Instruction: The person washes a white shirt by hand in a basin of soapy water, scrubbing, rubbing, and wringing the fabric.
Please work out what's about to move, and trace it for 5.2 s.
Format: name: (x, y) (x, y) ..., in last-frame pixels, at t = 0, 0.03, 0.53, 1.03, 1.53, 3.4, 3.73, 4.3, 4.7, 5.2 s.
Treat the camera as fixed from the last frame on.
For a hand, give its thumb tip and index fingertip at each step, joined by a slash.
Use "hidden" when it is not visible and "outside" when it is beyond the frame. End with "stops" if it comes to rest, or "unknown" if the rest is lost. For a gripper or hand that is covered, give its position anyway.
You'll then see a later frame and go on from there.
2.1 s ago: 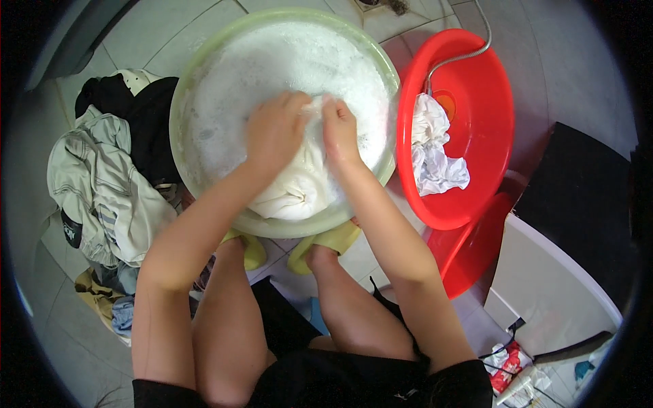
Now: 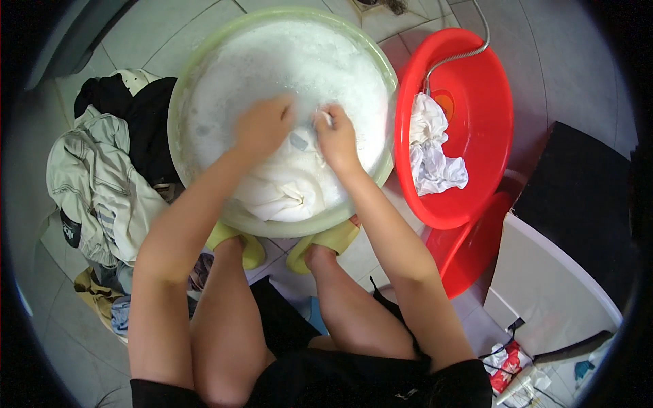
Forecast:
cream-white shirt with black label: (290, 175) (294, 175) (294, 137) (293, 190) (302, 169) (353, 167) (358, 212) (311, 146) (331, 162) (348, 186)
left hand: (294, 118)/(285, 118) (302, 118)/(291, 118) (346, 150)/(326, 157) (340, 144)/(323, 146) (294, 152)/(289, 111) (380, 278)/(396, 229) (351, 309)/(349, 233) (239, 115)/(273, 87) (265, 160)/(277, 131) (330, 144)/(348, 134)
right hand: (310, 113)/(313, 117) (314, 106)/(311, 115) (322, 117)/(307, 131) (323, 121)/(301, 133) (305, 141)/(323, 121) (317, 199)/(309, 169) (372, 163)/(335, 144) (382, 160)/(329, 151) (381, 165)/(367, 132) (386, 261)/(392, 198)

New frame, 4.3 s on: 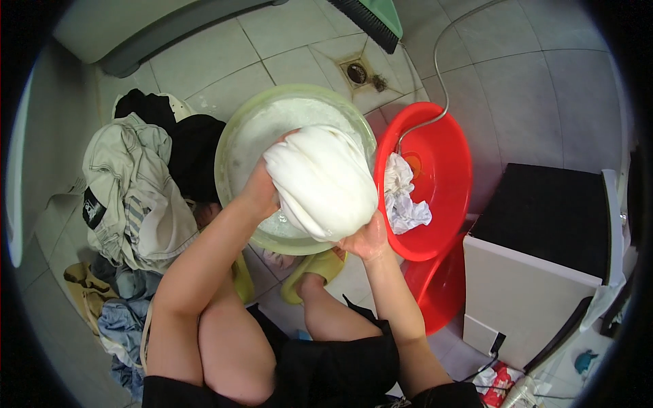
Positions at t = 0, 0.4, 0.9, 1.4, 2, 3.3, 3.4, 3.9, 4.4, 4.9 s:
cream-white shirt with black label: (322, 184) (340, 190) (351, 202) (357, 201) (367, 222) (292, 223) (295, 223) (406, 188) (419, 170) (419, 170)
left hand: (290, 152)/(308, 140) (315, 174)/(325, 158) (343, 176)/(352, 172) (352, 215)/(358, 169) (358, 204)/(361, 189) (286, 182)/(297, 192) (298, 183)/(309, 189) (447, 186)/(435, 171) (357, 206)/(360, 189) (271, 187)/(265, 174)
right hand: (369, 193)/(334, 188) (370, 189)/(361, 173) (378, 228)/(380, 189) (380, 188)/(353, 184) (386, 251)/(389, 223) (343, 212)/(339, 198) (354, 209)/(344, 200) (434, 226)/(427, 216) (349, 204)/(355, 182) (302, 183)/(312, 162)

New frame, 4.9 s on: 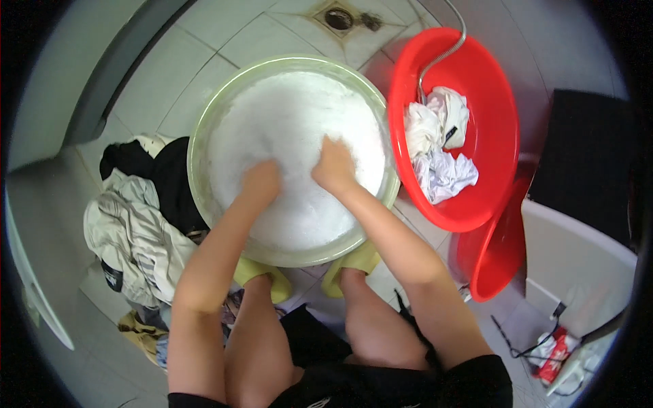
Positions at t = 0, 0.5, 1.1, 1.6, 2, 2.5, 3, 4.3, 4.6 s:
bluish-white printed shirt: hidden (303, 172) (311, 183) (311, 203) (305, 177) (320, 177) (329, 180) (317, 190) (299, 188)
left hand: (276, 185)/(266, 172) (359, 237)/(349, 238) (285, 193)/(277, 188) (306, 169)/(297, 160) (344, 195)/(337, 193) (269, 203)/(267, 197) (287, 188)/(291, 183) (278, 212)/(281, 206) (270, 164)/(258, 148)
right hand: (308, 170)/(315, 141) (318, 142)/(294, 161) (318, 187)/(325, 163) (314, 132)/(311, 136) (321, 139)/(298, 149) (364, 163)/(356, 161) (377, 157)/(365, 147) (353, 184)/(358, 162) (300, 162)/(315, 123)

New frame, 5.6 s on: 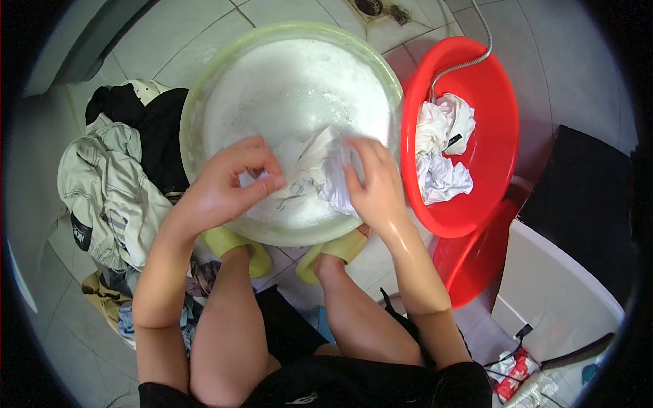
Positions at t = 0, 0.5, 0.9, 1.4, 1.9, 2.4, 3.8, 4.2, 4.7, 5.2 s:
bluish-white printed shirt: (321, 173) (316, 178) (326, 182) (304, 176) (302, 161) (282, 182) (297, 190) (297, 194) (305, 178) (299, 175)
left hand: (271, 173)/(263, 176) (265, 162)/(262, 157) (259, 178)/(264, 165) (261, 150)/(261, 152) (283, 119)/(279, 118) (281, 127)/(275, 116) (322, 153)/(309, 160) (316, 151)/(306, 159) (278, 133)/(294, 136) (346, 200)/(332, 190)
right hand: (343, 173)/(347, 152) (349, 162)/(352, 158) (398, 187)/(409, 175) (365, 171)/(364, 159) (311, 146)/(317, 133) (309, 138)/(315, 141) (306, 149)/(289, 150) (305, 152)/(289, 150) (333, 154)/(321, 153) (327, 145)/(313, 154)

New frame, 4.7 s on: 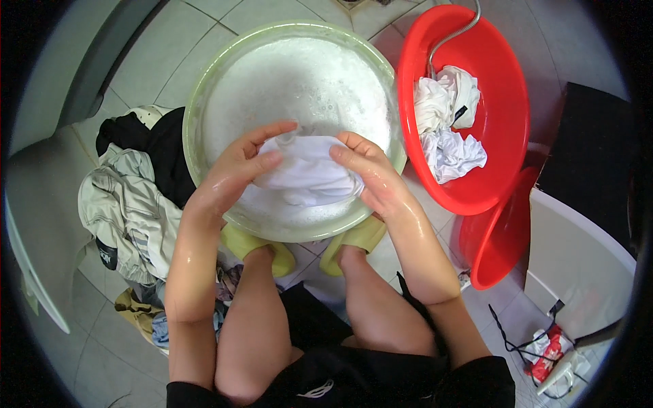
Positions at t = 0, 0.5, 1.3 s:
left hand: (271, 132)/(290, 132) (349, 188)/(336, 180) (297, 160)/(292, 165)
right hand: (331, 143)/(320, 145) (327, 136)/(315, 147) (315, 148)/(303, 158)

